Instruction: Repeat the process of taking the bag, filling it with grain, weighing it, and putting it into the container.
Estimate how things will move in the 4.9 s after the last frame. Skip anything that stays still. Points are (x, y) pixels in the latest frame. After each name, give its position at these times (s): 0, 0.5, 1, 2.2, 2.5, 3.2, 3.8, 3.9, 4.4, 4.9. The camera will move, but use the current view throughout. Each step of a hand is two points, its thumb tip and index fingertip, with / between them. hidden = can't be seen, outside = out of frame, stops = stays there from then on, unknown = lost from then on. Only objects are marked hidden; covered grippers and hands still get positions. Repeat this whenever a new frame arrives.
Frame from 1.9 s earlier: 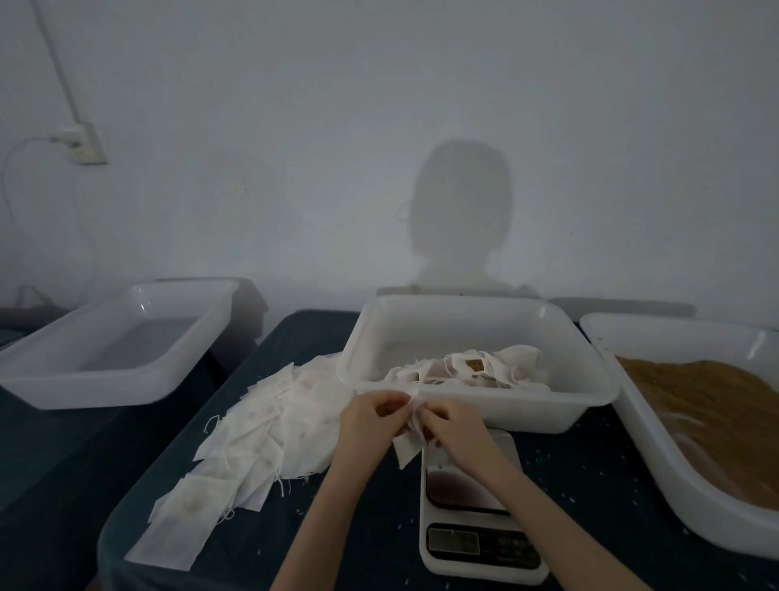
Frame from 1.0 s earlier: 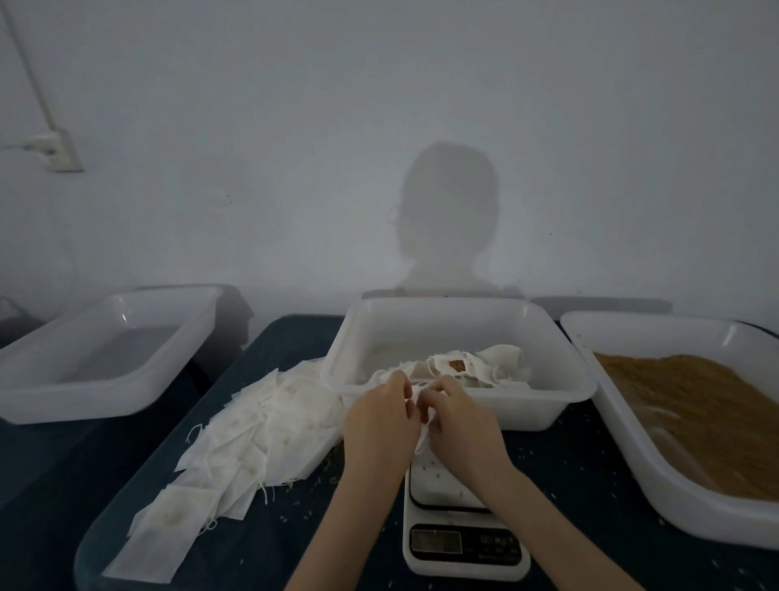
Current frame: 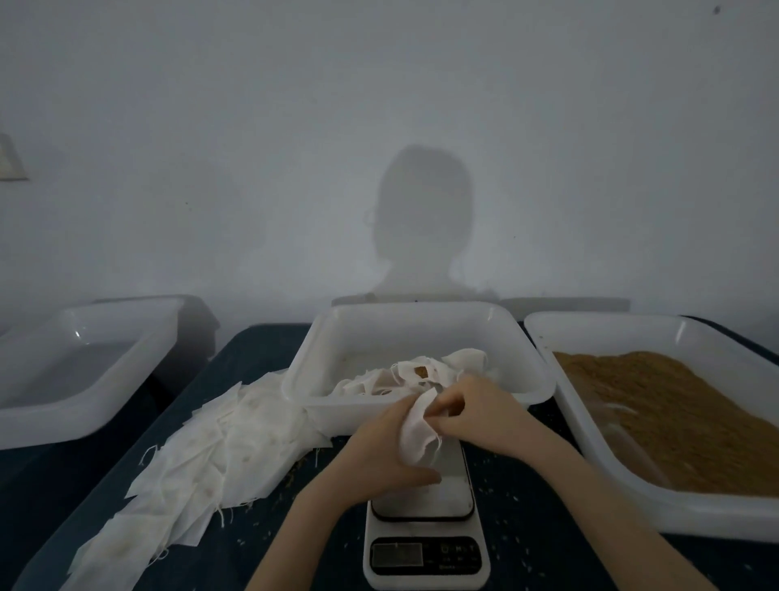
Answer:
small white drawstring bag: (419, 431) (478, 411) (536, 405) (534, 404) (536, 400) (523, 402) (518, 402) (515, 401) (454, 376) (404, 385)
clear plastic scoop: (612, 424) (614, 423) (615, 422) (630, 378) (622, 379) (606, 356) (602, 368) (600, 363) (530, 325) (486, 369)
left hand: (447, 474)/(437, 390) (479, 428)/(480, 416) (557, 436)/(538, 385) (535, 415)/(537, 423) (535, 413)/(539, 423) (524, 414)/(532, 420) (520, 413)/(525, 426) (515, 414)/(521, 426) (458, 394)/(462, 384) (412, 402)/(412, 383)
right hand: (420, 423)/(418, 432) (527, 387)/(516, 390) (631, 460)/(660, 470) (662, 390)/(660, 387) (646, 388)/(639, 388) (654, 381)/(634, 371) (658, 388)/(637, 377) (655, 382)/(633, 371) (601, 343)/(581, 325) (574, 373)/(543, 359)

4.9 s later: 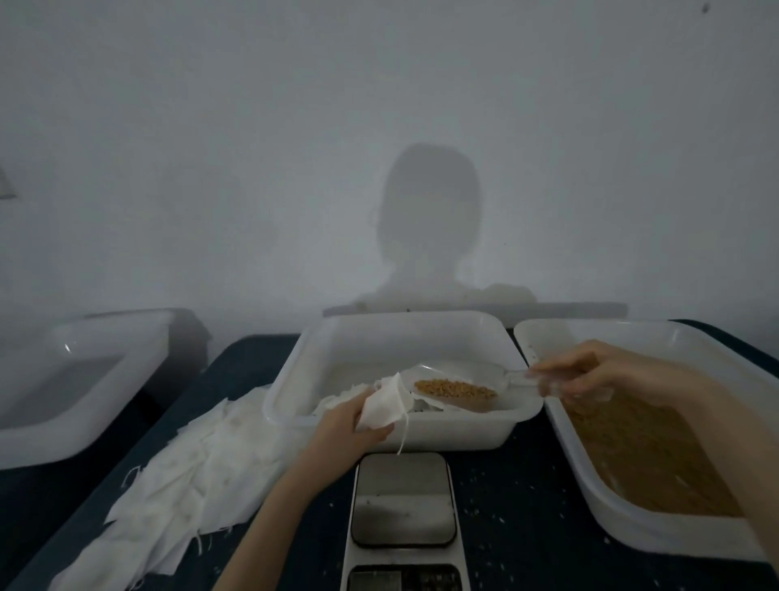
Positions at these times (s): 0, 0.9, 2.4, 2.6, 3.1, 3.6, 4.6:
small white drawstring bag: (385, 405) (409, 436) (424, 467) (448, 480) (438, 467) (427, 454) (411, 469)
clear plastic scoop: (469, 388) (475, 428) (463, 397) (469, 396) (459, 387) (473, 381) (575, 394)
left hand: (392, 423)/(393, 402) (429, 460)/(427, 409) (434, 452)/(440, 435) (454, 467)/(462, 450) (444, 457)/(450, 433) (429, 431)/(437, 434) (391, 463)/(416, 462)
right hand: (560, 390)/(527, 377) (559, 415)/(525, 405) (480, 322)/(486, 315) (439, 292)/(450, 294) (442, 273)/(436, 279) (516, 273)/(513, 285) (588, 419)/(578, 391)

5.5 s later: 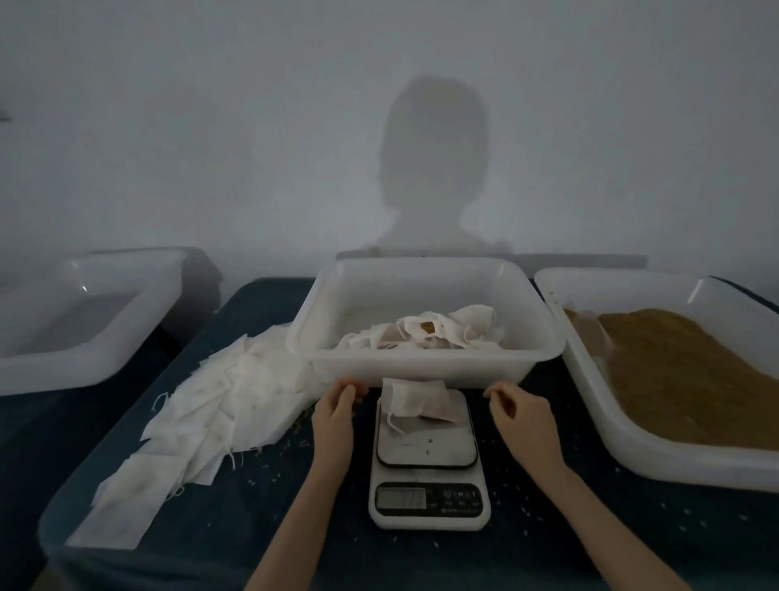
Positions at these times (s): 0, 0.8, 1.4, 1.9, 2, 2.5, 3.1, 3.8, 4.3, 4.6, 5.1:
small white drawstring bag: (419, 401) (419, 401) (419, 401) (419, 401) (419, 401) (419, 401) (400, 405) (380, 306) (368, 331) (352, 338) (347, 314)
left hand: (350, 391)/(366, 391) (351, 397)/(366, 396) (353, 397)/(368, 397) (354, 398)/(368, 396) (354, 397)/(369, 397) (354, 399)/(369, 398) (354, 400)/(369, 401) (355, 399)/(370, 401) (355, 401)/(369, 401) (296, 397)/(296, 388) (246, 413)/(235, 398)
right hand: (491, 396)/(482, 398) (514, 391)/(501, 396) (513, 393)/(500, 396) (511, 394)/(499, 399) (510, 394)/(498, 399) (499, 392)/(487, 395) (385, 409)/(380, 373) (381, 284)/(376, 283) (375, 324)/(381, 345) (356, 333)/(351, 332) (355, 333)/(348, 336)

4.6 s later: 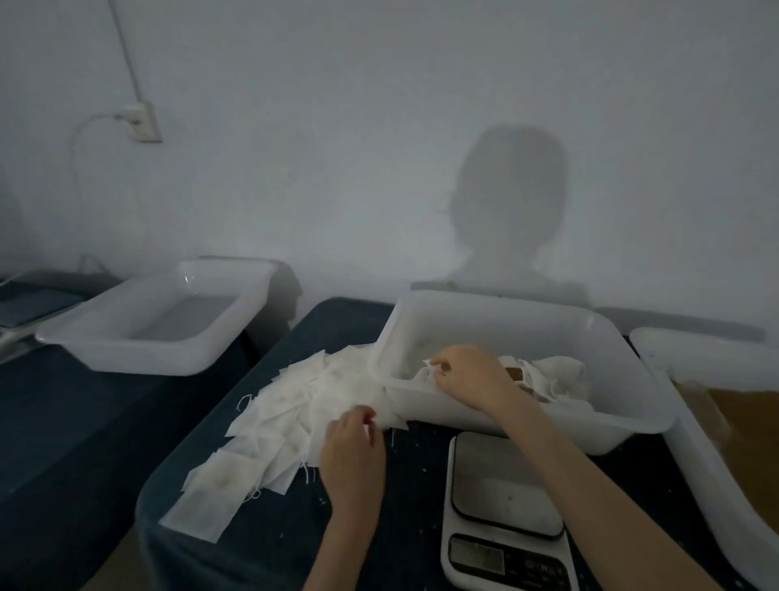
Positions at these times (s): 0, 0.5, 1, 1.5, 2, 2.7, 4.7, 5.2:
small white drawstring bag: (428, 370) (425, 347) (427, 354) stops
small white drawstring bag: hidden hidden (392, 412) (461, 451) (480, 457) (513, 485) (581, 468) (621, 472)
clear plastic scoop: (706, 414) (706, 414) (706, 414) (706, 414) (706, 414) (706, 414) (721, 417) (728, 409)
left hand: (373, 423)/(374, 414) (322, 429)/(314, 412) (377, 405)/(380, 400) (459, 419)/(463, 413) (495, 440)/(496, 432) (518, 453)/(534, 447) (530, 444)/(513, 428) (596, 463)/(563, 389)
right hand: (437, 367)/(430, 365) (435, 368)/(427, 368) (404, 380)/(390, 370) (457, 395)/(449, 417) (488, 424)/(495, 423) (529, 440)/(535, 455) (767, 458)/outside (759, 427)/(771, 439)

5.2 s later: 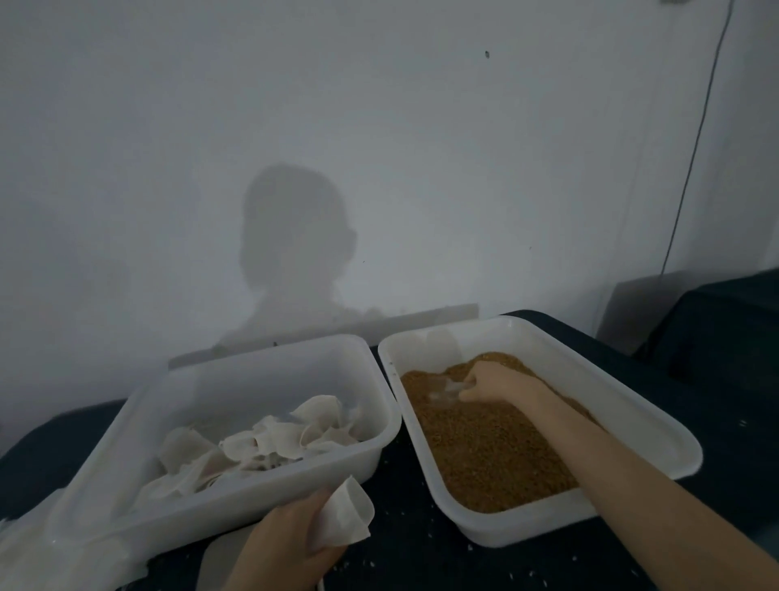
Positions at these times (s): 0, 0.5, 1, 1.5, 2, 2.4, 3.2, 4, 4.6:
small white drawstring bag: (343, 515) (345, 512) (319, 513) (261, 498) (225, 519) (222, 525) (214, 535) (227, 519) (245, 530)
clear plastic scoop: (443, 390) (433, 385) (426, 361) (350, 381) (305, 468) (291, 492) (278, 498) (242, 465) (221, 455)
left hand: (323, 517)/(274, 455) (253, 466)/(287, 454) (302, 525)/(324, 471) (282, 512)/(270, 498) (247, 527)/(236, 499) (246, 539)/(234, 486) (255, 543)/(242, 506) (264, 510)/(246, 498) (272, 498)/(259, 496)
right hand: (461, 397)/(470, 403) (462, 388)/(471, 403) (457, 362)/(464, 380) (414, 373)/(399, 379) (367, 431)/(356, 435) (352, 446)/(337, 452) (332, 447)/(338, 433) (260, 352)/(260, 346) (177, 336)/(177, 342)

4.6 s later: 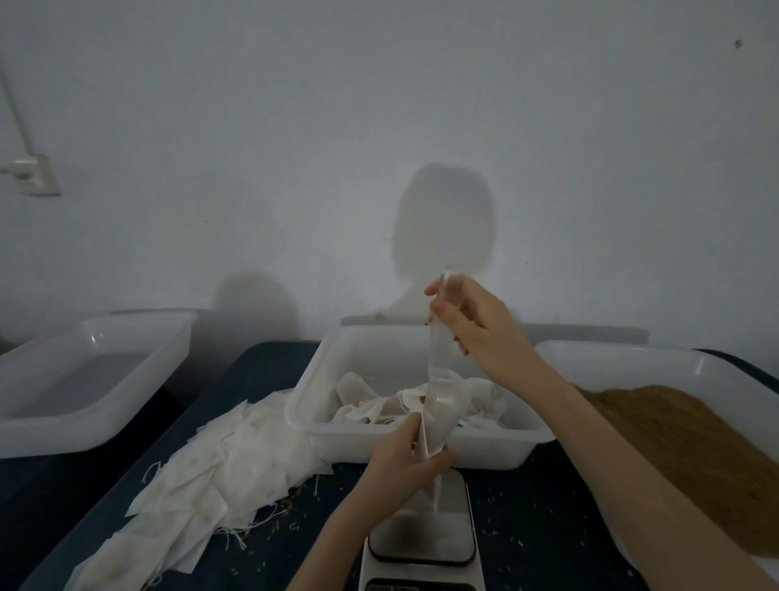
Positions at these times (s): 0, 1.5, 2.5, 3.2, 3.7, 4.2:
small white drawstring bag: (428, 465) (413, 449) (400, 494) (400, 494) (401, 493) (409, 417)
clear plastic scoop: (444, 396) (550, 366) (599, 432) stops
left hand: (455, 448)/(439, 443) (427, 422)/(440, 439) (354, 456)/(361, 444) (329, 469)/(343, 466) (373, 472)/(369, 462) (401, 396)/(400, 399)
right hand: (429, 295)/(427, 299) (620, 421)/(594, 442) (605, 431)/(626, 463) (514, 455)/(520, 472) (478, 495)/(493, 518) (396, 438)/(410, 422)

